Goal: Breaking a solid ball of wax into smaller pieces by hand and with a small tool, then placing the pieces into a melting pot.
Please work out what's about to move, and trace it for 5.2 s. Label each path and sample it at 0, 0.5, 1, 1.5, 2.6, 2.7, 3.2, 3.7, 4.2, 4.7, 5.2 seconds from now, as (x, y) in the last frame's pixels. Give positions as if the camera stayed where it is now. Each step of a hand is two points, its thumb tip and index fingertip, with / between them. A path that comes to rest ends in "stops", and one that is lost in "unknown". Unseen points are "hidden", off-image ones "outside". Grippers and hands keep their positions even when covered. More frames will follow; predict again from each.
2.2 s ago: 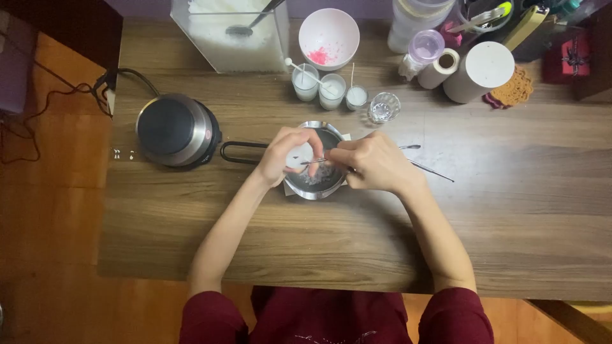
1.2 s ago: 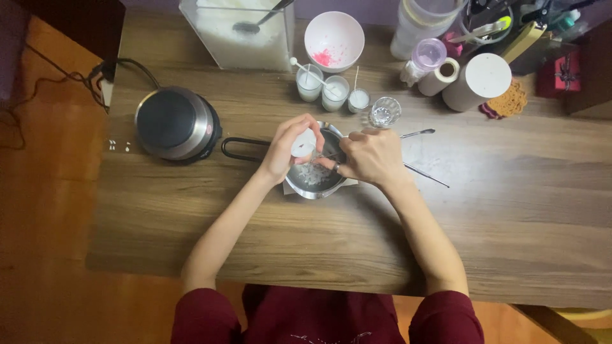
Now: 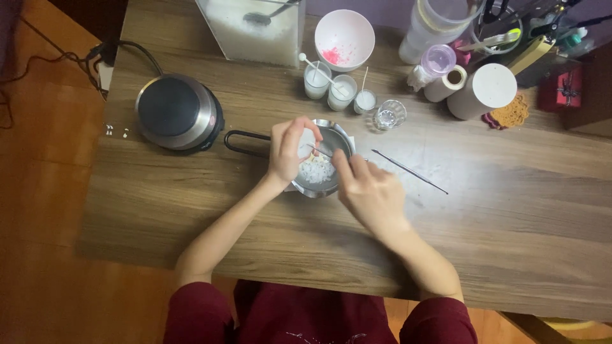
white wax lump: (306, 143) (311, 149) (311, 140) (313, 147) (307, 148) (307, 148) (308, 149) (310, 142) (317, 138) (316, 142) (306, 144)
metal sculpting spatula: (361, 173) (374, 162) (370, 178) (363, 190) (368, 159) (368, 158) (366, 154) (377, 148) (394, 149) (393, 153) (373, 175)
left hand: (302, 119)/(321, 139) (318, 125)/(330, 152) (306, 119)/(320, 137) (308, 127)/(323, 148) (308, 119)/(324, 150) (310, 120)/(324, 151) (311, 121)/(324, 152) (314, 116)/(329, 136) (337, 157)/(339, 134) (328, 133)/(336, 138) (304, 120)/(321, 141)
right hand: (349, 172)/(339, 157) (355, 165)/(341, 151) (357, 182)/(346, 158) (343, 187)/(342, 170) (351, 168)/(345, 164) (349, 165)/(348, 167) (347, 160)/(347, 163) (349, 154)/(357, 158) (355, 155)/(379, 160) (360, 153)/(366, 154) (351, 173)/(345, 157)

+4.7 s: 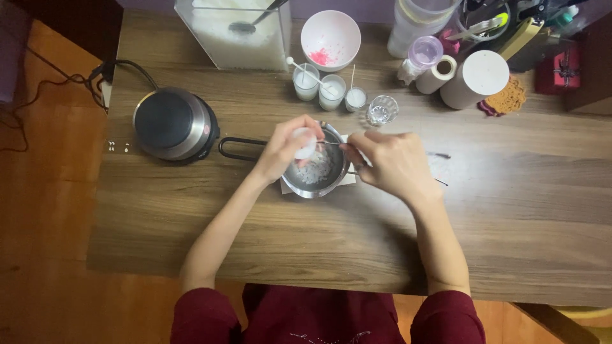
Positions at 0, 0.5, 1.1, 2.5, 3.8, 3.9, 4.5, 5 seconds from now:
white wax lump: (304, 143) (294, 146) (302, 148) (317, 153) (362, 146) (351, 150) (323, 153) (309, 158)
metal sculpting spatula: (382, 149) (363, 172) (351, 194) (377, 156) (405, 168) (399, 166) (382, 165) (393, 168)
left hand: (315, 134)/(324, 138) (290, 122)/(310, 142) (294, 129)/(313, 148) (311, 132)/(334, 136) (367, 161)/(366, 137) (359, 168)/(356, 139) (331, 168)/(329, 140) (325, 172)/(316, 146)
right hand: (350, 151)/(356, 152) (342, 172)/(334, 156) (319, 166)/(332, 165) (349, 168)/(351, 161) (373, 156)/(382, 163) (366, 159)/(372, 163) (339, 158)/(352, 164) (348, 160)/(349, 159)

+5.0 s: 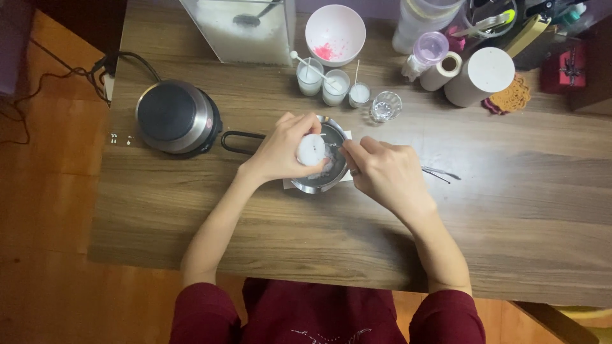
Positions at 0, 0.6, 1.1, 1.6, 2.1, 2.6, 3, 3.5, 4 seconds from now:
white wax lump: (311, 150) (316, 155) (314, 162) (309, 164) (306, 160) (310, 135) (320, 137) (327, 131) (319, 136)
metal sculpting spatula: (396, 161) (385, 173) (389, 175) (383, 153) (374, 145) (382, 137) (365, 143) (370, 146) (361, 150)
left hand: (327, 165)/(318, 138) (334, 171)/(323, 151) (332, 176)/(321, 164) (325, 184)/(323, 171) (322, 183)/(319, 171) (331, 156)/(333, 123) (329, 146)/(322, 122) (333, 143)/(328, 131) (328, 145)/(323, 127)
right hand: (350, 152)/(351, 152) (351, 165)/(342, 152) (350, 172)/(345, 159) (350, 167)/(347, 161) (340, 157)/(345, 159) (339, 145)/(343, 142) (323, 144)/(336, 132) (334, 144)/(339, 127) (321, 140)/(314, 114)

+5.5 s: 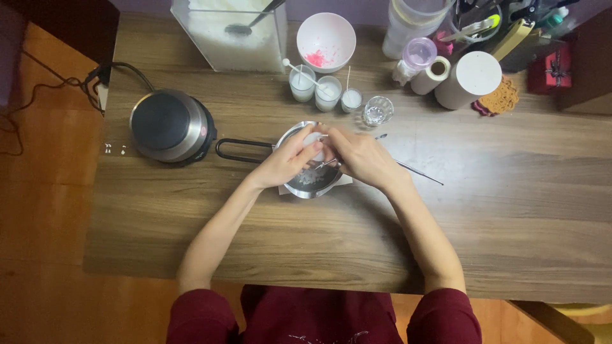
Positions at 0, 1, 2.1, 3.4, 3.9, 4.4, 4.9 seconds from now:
white wax lump: (316, 146) (311, 143) (305, 155) (309, 143) (306, 145) (297, 136) (302, 141)
metal sculpting spatula: (351, 151) (349, 152) (344, 161) (348, 153) (347, 145) (346, 136) (367, 150)
left hand: (325, 142)/(326, 142) (319, 137)/(325, 140) (315, 150)/(320, 160) (316, 149)/(316, 131) (307, 147)/(317, 138) (301, 141)/(305, 129) (309, 141)/(302, 131)
right hand: (324, 156)/(318, 131) (322, 159)/(315, 125) (317, 180)/(305, 136) (322, 147)/(321, 136) (322, 156)/(314, 137) (318, 156)/(321, 123) (330, 147)/(327, 146)

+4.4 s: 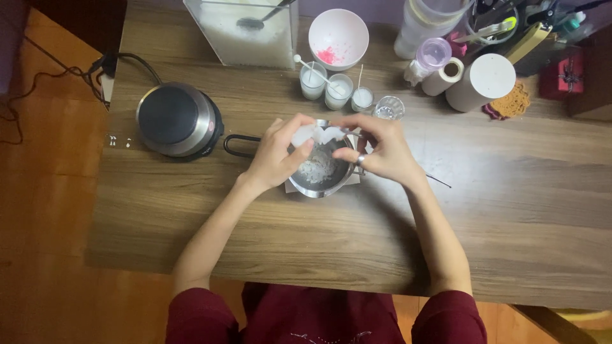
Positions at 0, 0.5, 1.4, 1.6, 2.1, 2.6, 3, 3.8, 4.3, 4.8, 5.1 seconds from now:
white wax lump: (308, 135) (313, 139) (315, 142) (319, 143) (320, 144) (322, 145) (325, 151) (319, 141) (328, 142) (332, 144) (340, 138)
metal sculpting spatula: (359, 136) (379, 151) (368, 153) (363, 152) (367, 153) (365, 155) (364, 153) (372, 156) (379, 149) stops
left hand: (312, 140)/(316, 127) (320, 140)/(313, 129) (316, 140)/(328, 126) (320, 142)/(331, 126) (331, 153)/(326, 146) (329, 146)/(319, 154) (318, 146)/(315, 162) (325, 146)/(325, 136) (327, 150)/(328, 124) (326, 150)/(331, 131) (326, 142)/(332, 134)
right hand: (329, 155)/(333, 122) (341, 147)/(339, 146) (324, 159)/(331, 139) (323, 157)/(330, 139) (328, 150)/(337, 142) (330, 147)/(339, 145) (341, 146)/(336, 154) (332, 160)/(331, 149) (336, 147)/(345, 145) (332, 154)/(335, 136) (339, 148)/(342, 138)

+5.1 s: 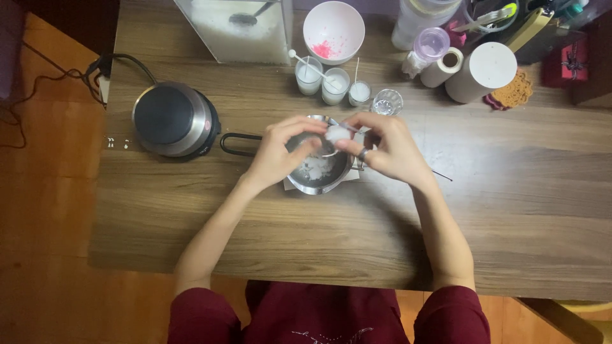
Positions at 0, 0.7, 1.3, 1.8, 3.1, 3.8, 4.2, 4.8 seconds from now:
white wax lump: (337, 135) (325, 141) (321, 147) (323, 149) (315, 142) (310, 140) (311, 144) (306, 145)
metal sculpting spatula: (373, 142) (366, 149) (363, 150) (360, 158) (381, 168) (383, 168) (377, 174) (368, 172)
left hand: (323, 139)/(329, 131) (332, 151)/(330, 138) (328, 159)/(331, 149) (324, 152)/(324, 160) (326, 165)/(320, 138) (317, 149)/(327, 140) (316, 160)/(327, 142) (317, 158)/(310, 145)
right hand: (336, 144)/(338, 134) (328, 149)/(325, 132) (328, 152)/(326, 138) (323, 156)/(328, 148) (357, 161)/(343, 153) (358, 162)/(332, 143) (349, 163)/(327, 146) (344, 166)/(323, 144)

